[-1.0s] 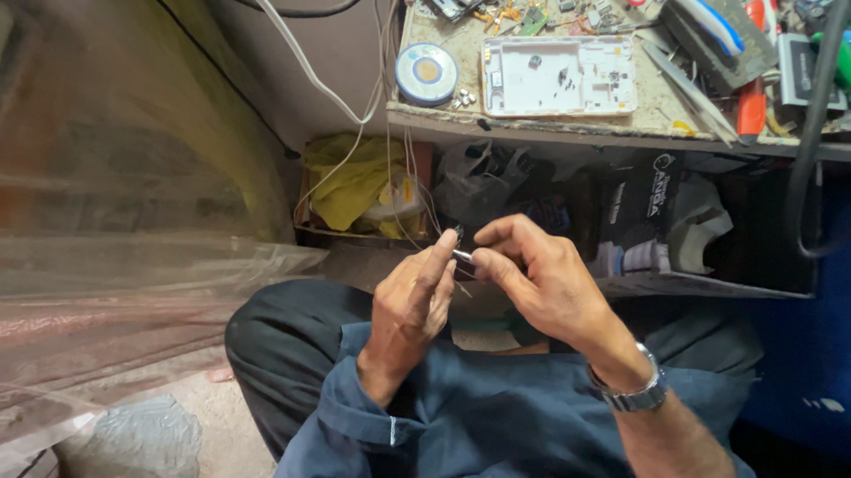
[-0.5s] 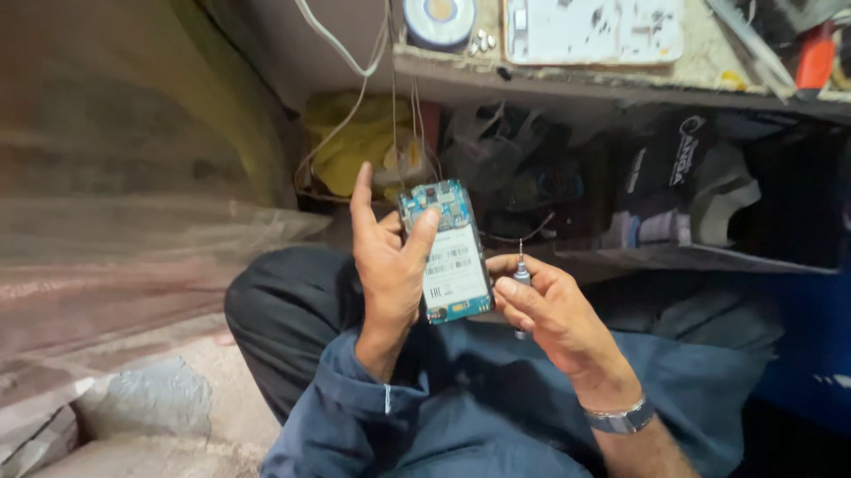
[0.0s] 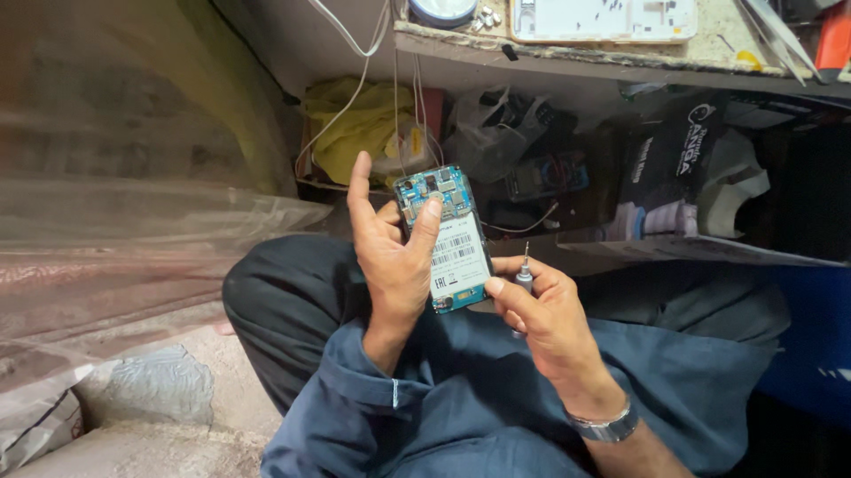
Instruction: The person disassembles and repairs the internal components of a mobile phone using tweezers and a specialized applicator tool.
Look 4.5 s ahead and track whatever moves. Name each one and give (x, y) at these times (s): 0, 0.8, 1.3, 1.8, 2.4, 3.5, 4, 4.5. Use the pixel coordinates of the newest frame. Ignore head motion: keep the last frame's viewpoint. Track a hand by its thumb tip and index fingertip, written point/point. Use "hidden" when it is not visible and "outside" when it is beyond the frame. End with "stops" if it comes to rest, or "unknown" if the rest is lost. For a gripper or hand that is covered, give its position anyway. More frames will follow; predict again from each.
opened smartphone with exposed blue circuit board: (444, 239) (442, 240) (450, 242) (476, 253) (484, 260) (495, 263) stops
small silver precision screwdriver: (524, 283) (520, 285) (526, 278) (544, 266) (543, 260) (554, 249) (562, 249) (563, 253)
left hand: (436, 204)/(364, 155) (430, 208)/(366, 164) (457, 213)/(407, 159) (487, 227)/(459, 170) (494, 235)/(475, 196) (492, 247)/(478, 195) (461, 244)/(478, 230) (467, 247)/(478, 232)
right hand: (491, 283)/(481, 269) (488, 281)/(480, 270) (494, 267)/(492, 274) (515, 256)/(512, 254) (522, 248)/(518, 257) (529, 234)/(521, 240) (536, 236)/(524, 241) (535, 240)/(527, 246)

